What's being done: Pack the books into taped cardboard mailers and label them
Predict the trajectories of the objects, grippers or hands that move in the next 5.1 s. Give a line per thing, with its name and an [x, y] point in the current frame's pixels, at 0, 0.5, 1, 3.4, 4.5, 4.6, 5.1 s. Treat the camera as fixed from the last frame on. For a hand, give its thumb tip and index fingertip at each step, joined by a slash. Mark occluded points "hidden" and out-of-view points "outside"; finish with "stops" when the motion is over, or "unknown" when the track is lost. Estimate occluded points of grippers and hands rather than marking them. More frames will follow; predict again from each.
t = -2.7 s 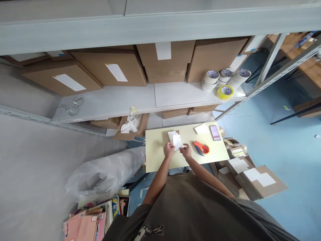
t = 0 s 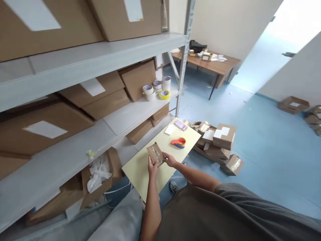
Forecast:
small taped cardboard mailer: [155, 155] [187, 133] [218, 122] [202, 122] stops
left hand: [157, 159]/[148, 154] [186, 138]/[180, 130] unknown
right hand: [164, 158]/[162, 151] [192, 141]/[191, 135] [225, 130]/[225, 126] [205, 123]/[205, 122] [196, 120]/[194, 115] [192, 121]/[190, 116] [179, 133]/[177, 131]

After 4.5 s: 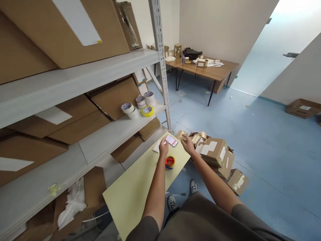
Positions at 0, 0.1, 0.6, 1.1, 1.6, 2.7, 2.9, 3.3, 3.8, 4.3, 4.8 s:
orange and blue tape dispenser: [170, 162] [170, 162] [170, 162] [169, 162] [153, 151] [128, 158] [126, 146] [123, 133] [126, 130] stops
left hand: [168, 141]/[167, 137] [162, 143]/[160, 139] [149, 162]/[147, 158] [159, 173]/[157, 170] [137, 166]/[135, 162] [95, 174]/[101, 167] [98, 169]/[77, 170] [103, 177]/[86, 175] [105, 208]/[98, 206] outside outside
right hand: [182, 141]/[181, 135] [176, 143]/[175, 137] [165, 155]/[164, 152] [171, 167]/[170, 164] [156, 157]/[154, 151] [129, 165]/[127, 155] [129, 151]/[126, 144] [126, 135]/[124, 132] [110, 153]/[103, 149] outside outside

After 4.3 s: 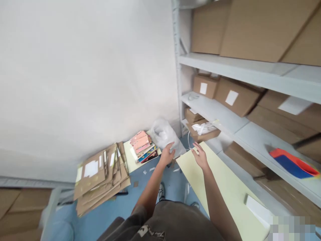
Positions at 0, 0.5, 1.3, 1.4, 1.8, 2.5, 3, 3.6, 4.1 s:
small pink book: [141, 141] [141, 141] [137, 145] [137, 142] [154, 139] [240, 174] [230, 156] [225, 154] [234, 156]
left hand: [175, 150]/[175, 143] [137, 147]/[137, 144] [132, 146]/[132, 145] [132, 145]/[132, 145] [149, 142]/[151, 141] [231, 172]/[230, 168] [226, 166]/[233, 157] [218, 150]/[223, 147] [227, 155]/[232, 152]
right hand: [192, 149]/[191, 144] [150, 145]/[150, 141] [141, 145]/[142, 141] [142, 143]/[143, 140] [157, 138]/[159, 136] [246, 183]/[250, 178] [227, 159]/[233, 155] [226, 157]/[228, 158] [235, 161]/[239, 161]

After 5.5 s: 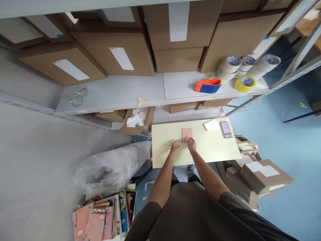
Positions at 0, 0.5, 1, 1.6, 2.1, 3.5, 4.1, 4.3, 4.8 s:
orange and blue tape dispenser: [208, 86] [208, 86] [208, 86] [208, 86] [206, 85] [209, 134] [219, 143] [219, 144] [224, 147]
small pink book: [187, 135] [178, 135] [158, 135] stops
right hand: [187, 140]/[187, 138] [179, 140]/[178, 138] [163, 139]/[163, 134] [201, 130]/[200, 123] [214, 98]/[213, 88] [213, 140]/[211, 137] [224, 151]/[221, 147] [225, 145]/[224, 139] [206, 148]/[202, 139]

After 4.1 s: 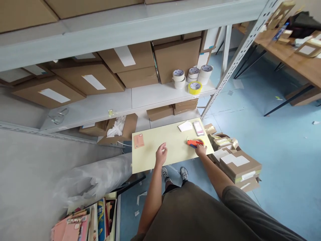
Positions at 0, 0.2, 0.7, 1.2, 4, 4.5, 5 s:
left hand: [166, 148]/[166, 143] [170, 144]/[169, 140] [147, 169]/[145, 164] [112, 202]/[108, 198] [136, 157]/[135, 153] unknown
right hand: [197, 148]/[196, 145] [194, 142]/[194, 137] [170, 146]/[168, 139] [131, 175]/[125, 169] [169, 144]/[171, 142] [172, 143]/[174, 142] [174, 144]/[176, 145]

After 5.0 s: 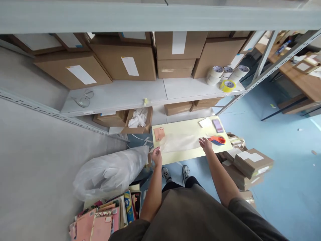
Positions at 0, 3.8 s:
small pink book: [160, 134] [165, 149]
left hand: [159, 151]/[160, 148] [163, 154]/[163, 154]
right hand: [202, 137]/[203, 139] [167, 156]/[165, 152]

